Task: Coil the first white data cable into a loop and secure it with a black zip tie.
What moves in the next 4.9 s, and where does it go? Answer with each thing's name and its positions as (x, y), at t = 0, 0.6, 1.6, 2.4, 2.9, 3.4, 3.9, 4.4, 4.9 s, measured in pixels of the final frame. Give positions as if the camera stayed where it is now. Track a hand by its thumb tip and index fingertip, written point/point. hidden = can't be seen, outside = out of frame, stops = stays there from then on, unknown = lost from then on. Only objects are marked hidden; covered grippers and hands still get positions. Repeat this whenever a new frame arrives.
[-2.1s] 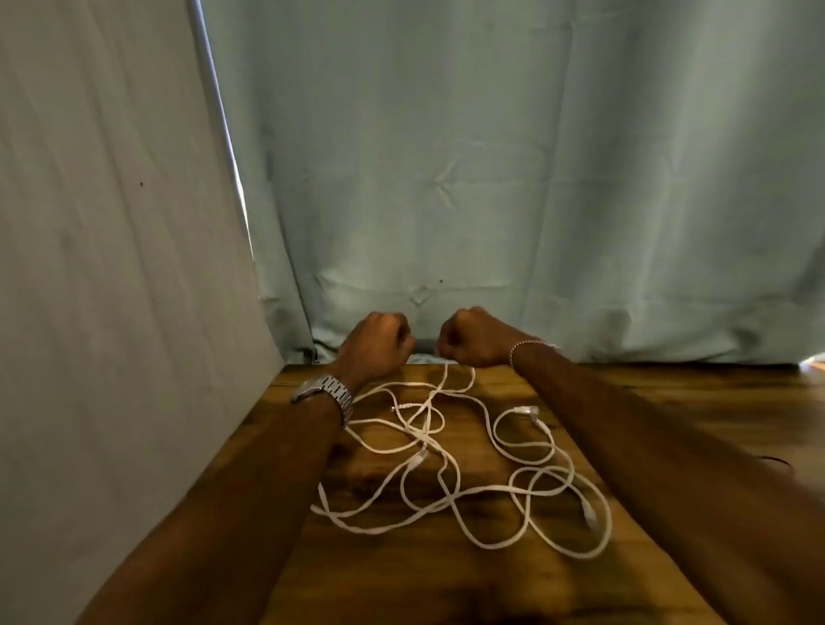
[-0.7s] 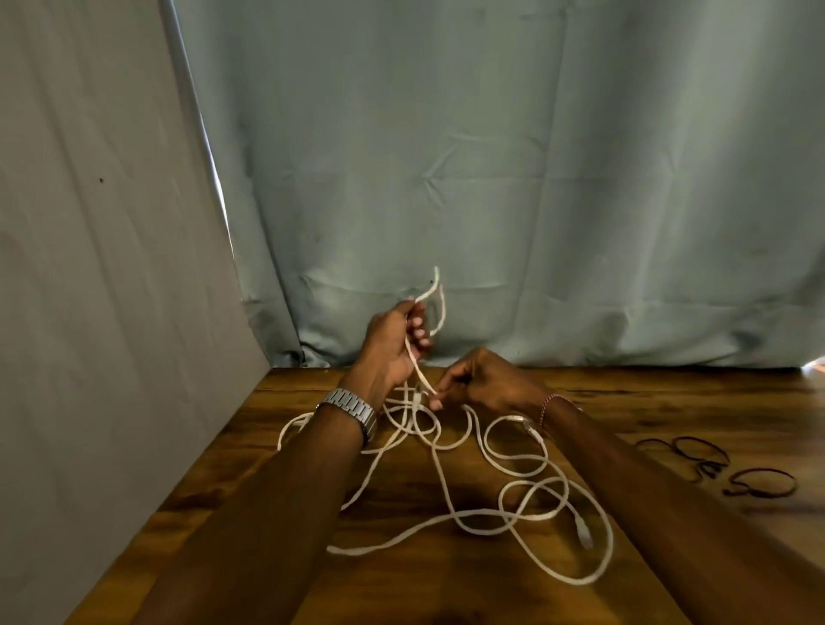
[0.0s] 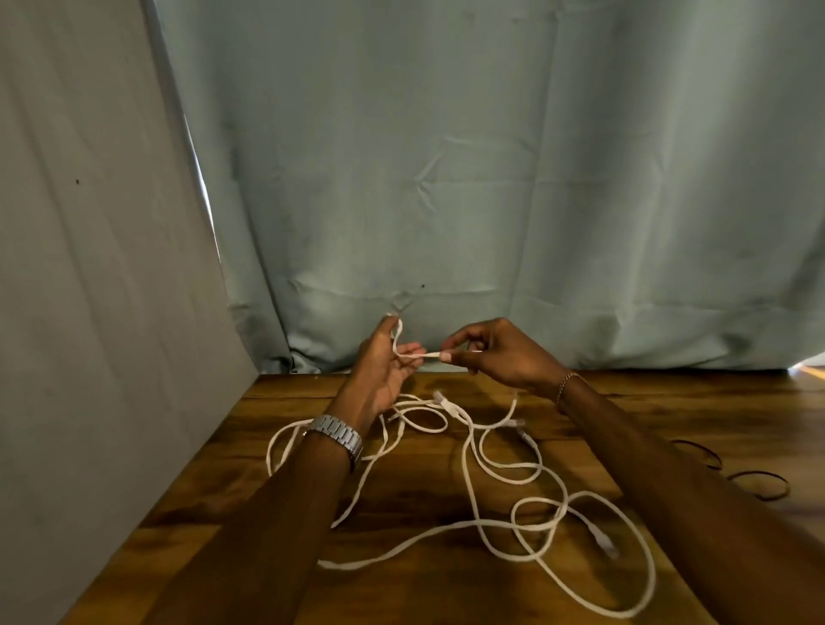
white data cable: (423, 356) (431, 357) (444, 353) (433, 350) (425, 347) (426, 352) (436, 356) (406, 321) (413, 334)
left hand: (401, 319)/(410, 334) (450, 388)/(451, 378) (431, 388)/(431, 371) (411, 294)/(459, 297) (432, 301)/(460, 303) (450, 316)/(481, 345) (450, 319)/(459, 335) (380, 278)/(396, 259) (393, 280)/(410, 262)
right hand: (444, 353)/(443, 348) (441, 342)/(437, 326) (450, 328)/(455, 327) (432, 345)/(417, 348) (457, 337)/(452, 309) (433, 350)/(427, 330) (461, 325)/(474, 317) (423, 341)/(419, 350) (436, 384)/(436, 398)

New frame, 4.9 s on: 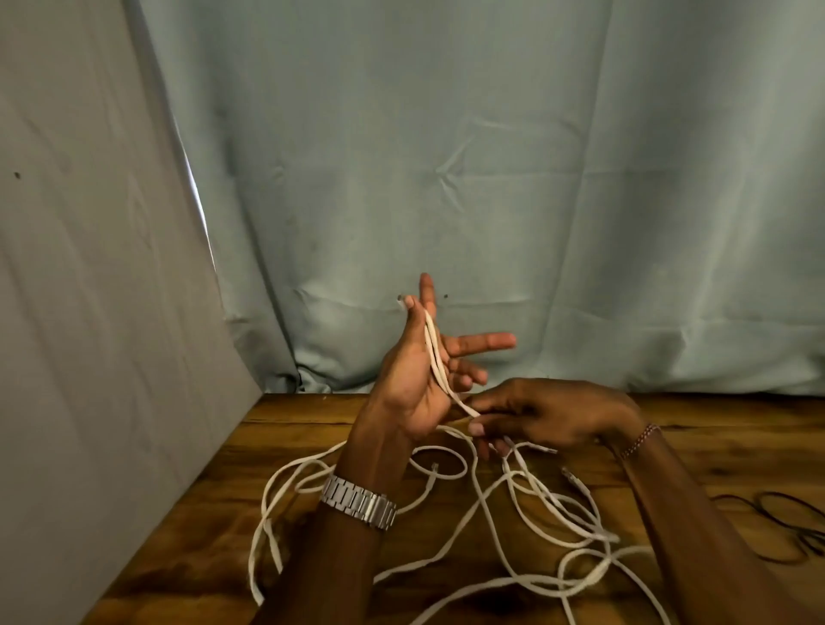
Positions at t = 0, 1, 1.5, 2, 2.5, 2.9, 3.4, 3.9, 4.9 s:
white data cable: (438, 361) (470, 381) (424, 339) (413, 344) (455, 381) (456, 383) (432, 333) (429, 342) (474, 389)
tangled white data cables: (505, 548) (505, 548) (505, 548) (505, 548) (505, 548) (505, 548) (505, 548) (505, 548) (517, 533)
left hand: (412, 293)/(434, 270) (484, 355)/(528, 358) (404, 294)/(412, 273) (389, 293)/(419, 282) (473, 336)/(523, 359) (472, 359)/(499, 384) (434, 297)/(442, 288) (404, 279)/(422, 252) (497, 379)/(538, 413)
right hand: (468, 427)/(468, 445) (512, 337)/(507, 328) (453, 350)/(449, 354) (468, 429)/(459, 445) (475, 382)/(466, 371) (500, 336)/(490, 335) (475, 310)/(462, 332) (434, 393)/(426, 422) (475, 364)/(476, 370)

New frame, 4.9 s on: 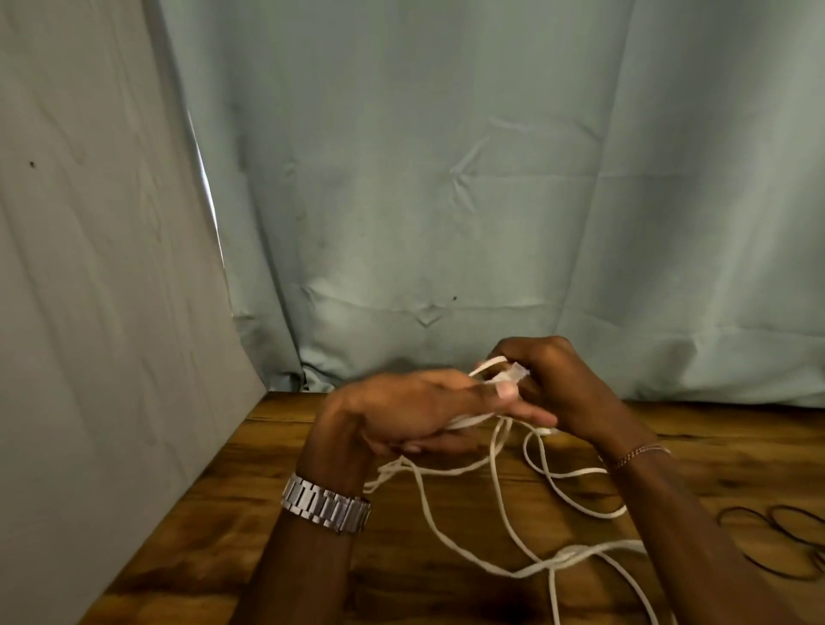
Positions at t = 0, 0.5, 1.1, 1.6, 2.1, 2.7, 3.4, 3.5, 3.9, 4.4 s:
white data cable: (487, 393) (455, 340) (442, 330) (428, 315) (474, 378) (459, 386) (392, 306) (390, 306) (369, 310) (349, 316)
tangled white data cables: (528, 541) (550, 476) (538, 504) (542, 514) (576, 500) (576, 516) (543, 528) (535, 521) (529, 532) (528, 549)
left hand: (514, 383)/(555, 420) (466, 338)/(482, 351) (433, 295)/(461, 318) (437, 284)/(431, 312) (498, 356)/(474, 388) (459, 393)/(439, 425) (398, 286)/(412, 319) (393, 283)/(415, 314) (351, 269)/(371, 290) (325, 268)/(340, 291)
right hand: (488, 368)/(488, 374) (499, 337)/(500, 340) (475, 379)/(472, 406) (456, 423)/(460, 445) (470, 381)/(462, 384) (461, 381)/(450, 369) (436, 423)/(418, 387) (442, 414)/(416, 384) (463, 495)/(444, 376) (468, 449)/(460, 391)

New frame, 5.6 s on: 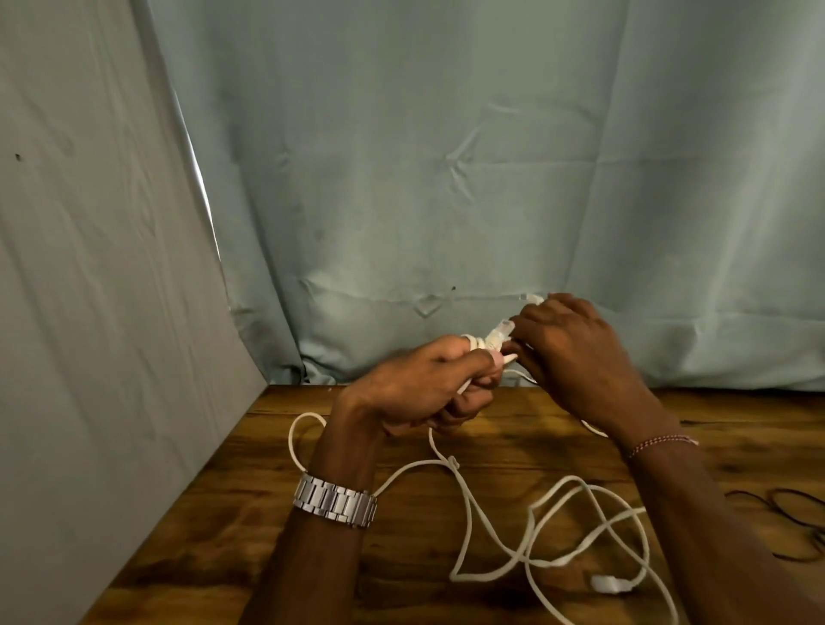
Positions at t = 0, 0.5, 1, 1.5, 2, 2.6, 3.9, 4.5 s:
white data cable: (487, 348) (453, 320) (427, 306) (435, 304) (468, 320) (473, 356) (491, 372) (506, 339)
left hand: (499, 354)/(473, 381) (467, 327)/(468, 360) (428, 291)/(460, 277) (450, 294)/(472, 277) (461, 284)/(460, 314) (496, 302)/(504, 350) (491, 282)/(507, 352) (487, 289)/(515, 355)
right hand: (508, 348)/(512, 343) (498, 309)/(509, 310) (453, 333)/(433, 363) (445, 365)/(465, 408) (499, 307)/(521, 234) (487, 283)/(477, 345) (497, 290)/(471, 341) (536, 292)/(492, 361)

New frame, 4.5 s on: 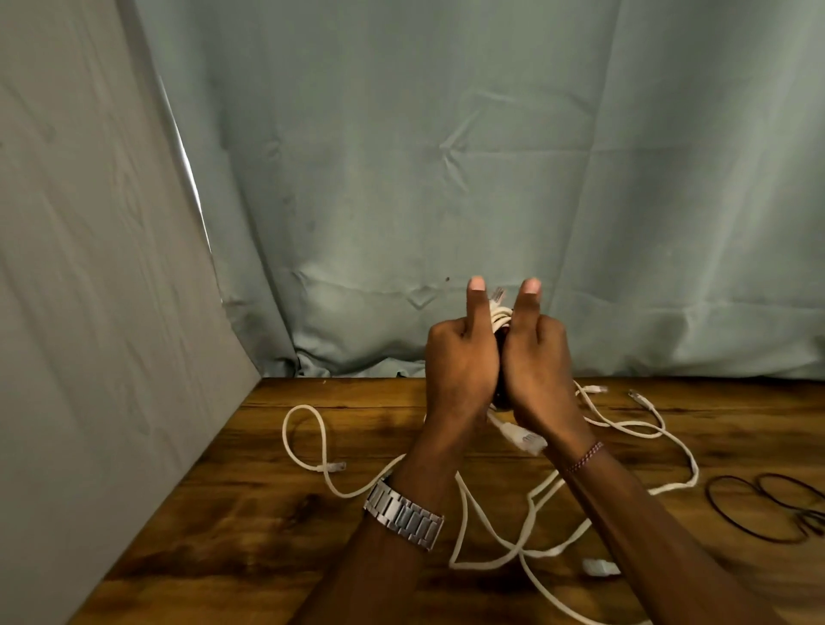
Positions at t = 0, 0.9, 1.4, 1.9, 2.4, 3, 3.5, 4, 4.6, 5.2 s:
white data cable: (500, 329) (439, 308) (483, 320) (448, 308) (461, 303) (486, 308) (475, 305) (460, 310) (481, 387) (488, 312)
left hand: (481, 278)/(509, 344) (383, 269)/(419, 314) (478, 270)/(490, 316) (422, 259)/(436, 303) (451, 250)/(468, 288) (475, 258)/(488, 303) (449, 251)/(458, 302) (436, 261)/(454, 298) (439, 263)/(510, 366) (458, 272)/(484, 302)
right hand: (530, 280)/(486, 350) (453, 324)/(446, 330) (473, 329)/(487, 322) (483, 333)/(493, 300) (469, 321)/(468, 307) (481, 303)/(491, 302) (507, 290)/(480, 293) (487, 285)/(486, 264) (477, 369)/(450, 291) (504, 289)/(498, 253)

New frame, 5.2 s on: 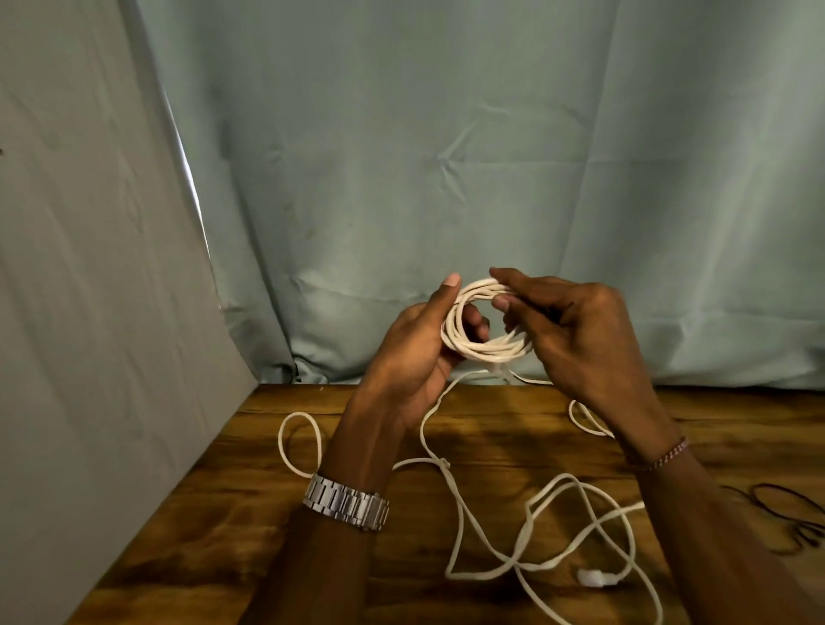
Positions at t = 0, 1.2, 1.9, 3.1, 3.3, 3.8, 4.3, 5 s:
white data cable: (486, 322) (487, 330) (683, 400) (706, 433) (681, 424) (535, 354) (436, 317) (420, 313)
black zip tie: hidden outside hidden (782, 434) (779, 430) (631, 339) (488, 305) (460, 309)
left hand: (456, 282)/(482, 312) (449, 284)/(468, 319) (652, 363)/(667, 381) (678, 394)/(700, 419) (654, 387)/(678, 409) (506, 334)/(528, 352) (409, 303)/(441, 311) (401, 301)/(417, 316)
right hand: (501, 300)/(496, 265) (513, 297)/(499, 264) (732, 355)/(691, 357) (764, 461)/(753, 456) (744, 428)/(737, 425) (567, 362)/(569, 361) (447, 323)/(449, 314) (441, 307)/(435, 307)

